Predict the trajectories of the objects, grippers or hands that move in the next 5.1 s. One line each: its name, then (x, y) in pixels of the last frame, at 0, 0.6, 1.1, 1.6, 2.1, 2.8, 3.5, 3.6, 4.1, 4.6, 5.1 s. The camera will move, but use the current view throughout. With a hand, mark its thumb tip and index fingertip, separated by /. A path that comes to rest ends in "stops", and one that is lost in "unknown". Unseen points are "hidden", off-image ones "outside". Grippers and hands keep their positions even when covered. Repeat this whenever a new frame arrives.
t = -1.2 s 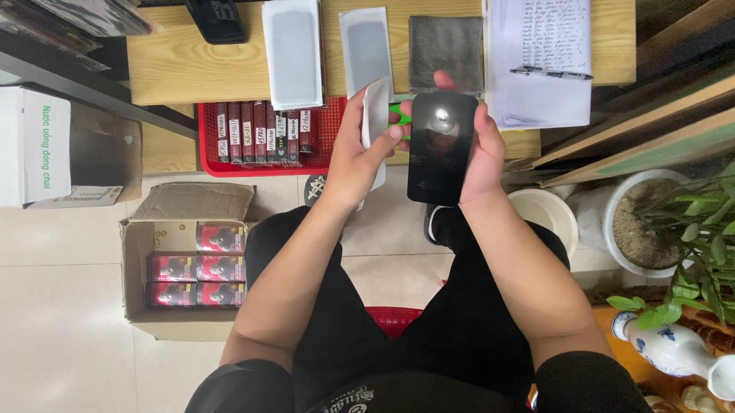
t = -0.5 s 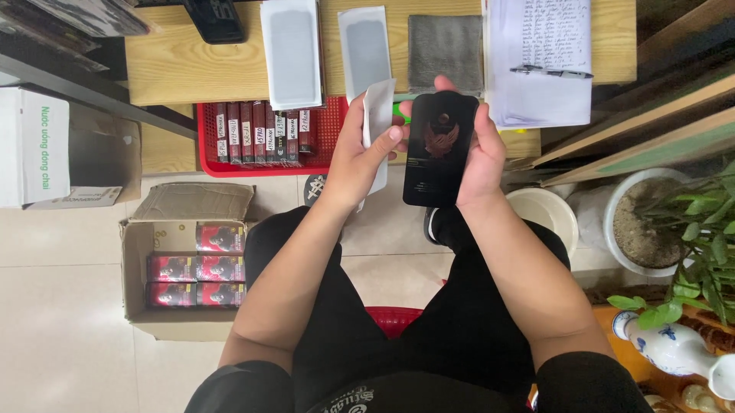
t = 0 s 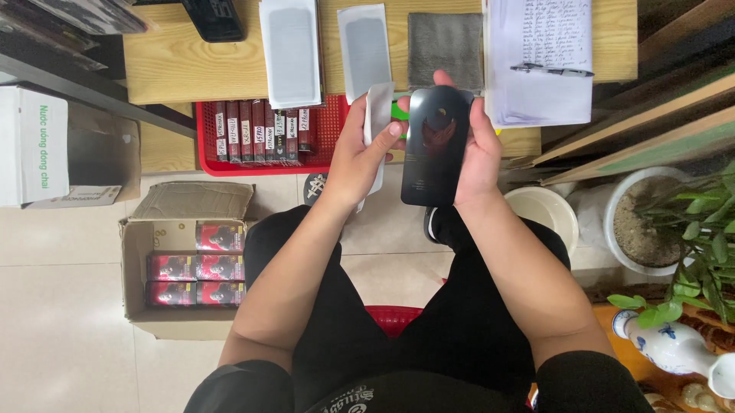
black glass screen protector: (436, 147) (436, 147) (437, 148) (437, 149) (436, 148) (433, 147) (433, 149) (433, 148) (436, 141) (410, 142) (384, 137)
white paper sleeve: (376, 134) (377, 136) (378, 136) (378, 136) (378, 138) (380, 140) (380, 143) (380, 144) (379, 143) (395, 140) (376, 151)
left hand: (398, 123)/(389, 94) (397, 123)/(390, 95) (397, 123)/(392, 97) (397, 122)/(392, 95) (396, 122)/(393, 92) (395, 121)/(396, 95) (395, 120)/(400, 101) (395, 121)/(400, 103) (398, 124)/(396, 97) (427, 139)/(408, 93) (355, 111)/(411, 110)
right hand: (480, 99)/(435, 76) (477, 103)/(433, 78) (476, 109)/(433, 81) (475, 113)/(433, 83) (476, 109)/(434, 80) (472, 102)/(431, 80) (470, 99)/(431, 77) (468, 98)/(431, 76) (473, 90)/(440, 72) (427, 114)/(428, 87) (445, 100)/(447, 132)

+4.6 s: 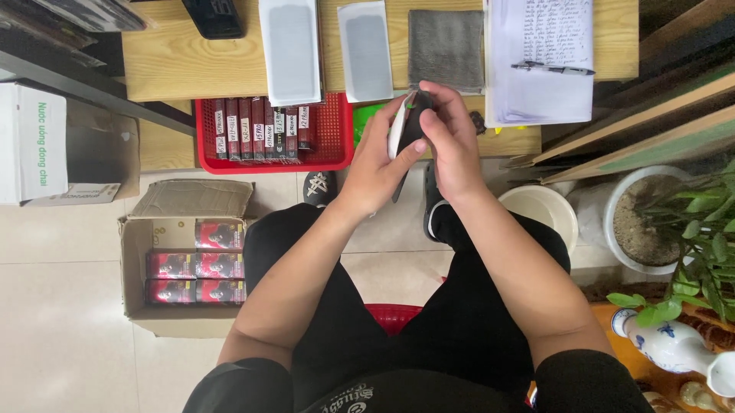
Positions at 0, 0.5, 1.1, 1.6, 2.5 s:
black glass screen protector: (410, 140) (384, 135) (367, 131) (378, 144) (398, 161)
white paper sleeve: (395, 138) (376, 149) (362, 145) (372, 151) (387, 165)
left hand: (428, 137)/(408, 91) (355, 108)/(411, 107) (330, 86)/(389, 87) (350, 90)/(400, 99) (379, 116)/(427, 134)
right hand: (428, 112)/(429, 85) (446, 97)/(448, 130) (378, 217)/(355, 162) (378, 204)/(351, 156) (416, 155)/(397, 95)

